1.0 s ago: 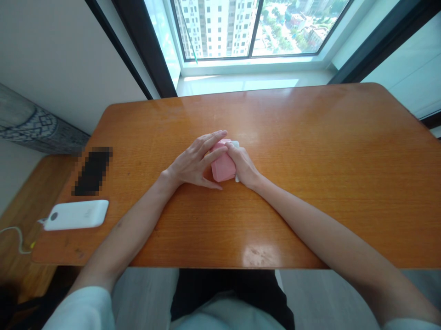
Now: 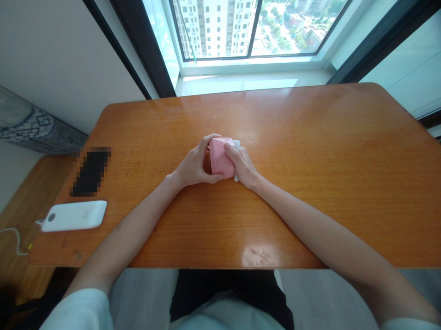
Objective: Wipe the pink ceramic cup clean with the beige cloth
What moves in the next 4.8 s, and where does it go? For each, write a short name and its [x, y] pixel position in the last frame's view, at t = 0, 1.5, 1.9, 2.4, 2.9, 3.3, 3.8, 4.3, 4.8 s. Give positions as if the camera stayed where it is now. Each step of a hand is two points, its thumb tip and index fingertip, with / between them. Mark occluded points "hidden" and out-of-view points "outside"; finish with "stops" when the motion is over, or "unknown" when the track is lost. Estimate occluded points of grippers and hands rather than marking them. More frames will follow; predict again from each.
left hand: [224, 182]/[220, 138] [230, 183]/[226, 139] [228, 164]/[223, 140] [233, 187]/[221, 136] [231, 166]/[223, 140] [231, 190]/[223, 139] [229, 168]/[222, 140] [231, 183]/[227, 138] [229, 178]/[219, 134]
right hand: [223, 141]/[223, 159] [226, 138]/[218, 153] [220, 145]/[226, 162] [223, 139]/[221, 156] [226, 141]/[225, 162] [231, 133]/[218, 153] [223, 146]/[226, 163] [230, 136]/[218, 150] [222, 143]/[221, 159]

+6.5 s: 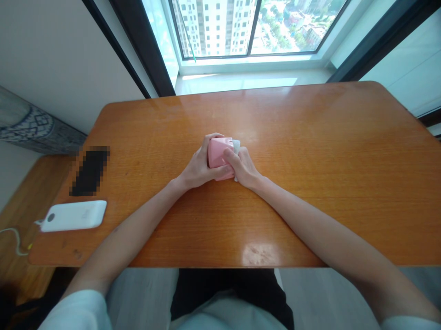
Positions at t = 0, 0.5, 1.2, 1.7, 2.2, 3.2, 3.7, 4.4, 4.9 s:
pink ceramic cup: [221, 159] [224, 157] [226, 155] [227, 155] [225, 154] [221, 160] [226, 154] [230, 152] [230, 153]
beige cloth: [236, 149] [238, 147] [239, 170] [239, 171] [238, 172] [235, 150] [239, 171] stops
left hand: [232, 171]/[223, 140] [235, 182]/[223, 136] [231, 180]/[226, 135] [231, 181]/[226, 135] [233, 173]/[222, 136] [214, 141]/[226, 145] [213, 158]/[220, 131] [231, 176]/[229, 137] [230, 173]/[230, 136]
right hand: [221, 147]/[225, 163] [227, 136]/[219, 152] [237, 126]/[225, 149] [237, 128]/[224, 148] [232, 134]/[215, 154] [220, 146]/[225, 163] [236, 130]/[224, 150] unknown

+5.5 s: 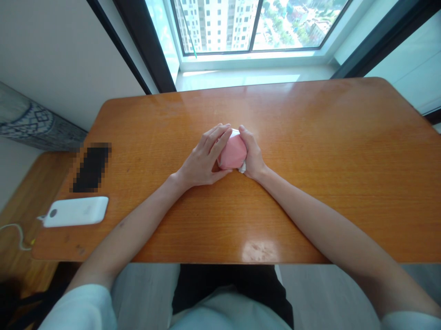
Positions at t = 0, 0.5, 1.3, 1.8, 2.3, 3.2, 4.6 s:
pink ceramic cup: [233, 149] [233, 150] [228, 153] [226, 155] [227, 155] [226, 155] [224, 157]
beige cloth: [243, 168] [244, 168] [242, 147] [240, 146] [240, 170] [240, 146] [239, 147]
left hand: [234, 173]/[231, 131] [233, 168]/[233, 132] [236, 172]/[224, 135] [230, 171]/[223, 127] [235, 180]/[226, 134] [228, 140]/[228, 146] [228, 152]/[227, 138]
right hand: [246, 120]/[228, 140] [245, 120]/[223, 135] [235, 136]/[224, 153] [232, 134]/[226, 156] [234, 132]/[226, 151] [231, 136]/[230, 159] [226, 141]/[229, 160]

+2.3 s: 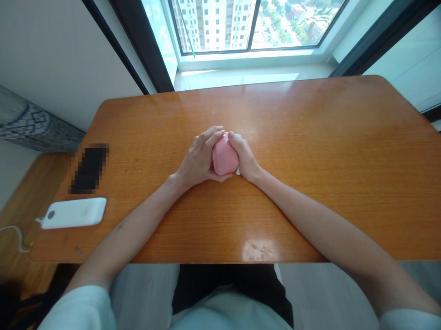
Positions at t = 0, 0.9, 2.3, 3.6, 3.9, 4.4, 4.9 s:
beige cloth: [238, 170] [238, 146] [237, 146] [236, 147] [236, 148] [238, 170] [238, 147]
left hand: [233, 180]/[224, 133] [225, 139]/[226, 145] [226, 152]/[225, 137] [229, 155]/[225, 145] [213, 142]/[222, 132] [230, 179]/[233, 149] [234, 176]/[226, 137]
right hand: [232, 131]/[224, 150] [228, 135]/[228, 159] [223, 140]/[227, 159] [224, 144]/[230, 162] [221, 144]/[228, 162] [231, 131]/[218, 151] [231, 135]/[223, 155]

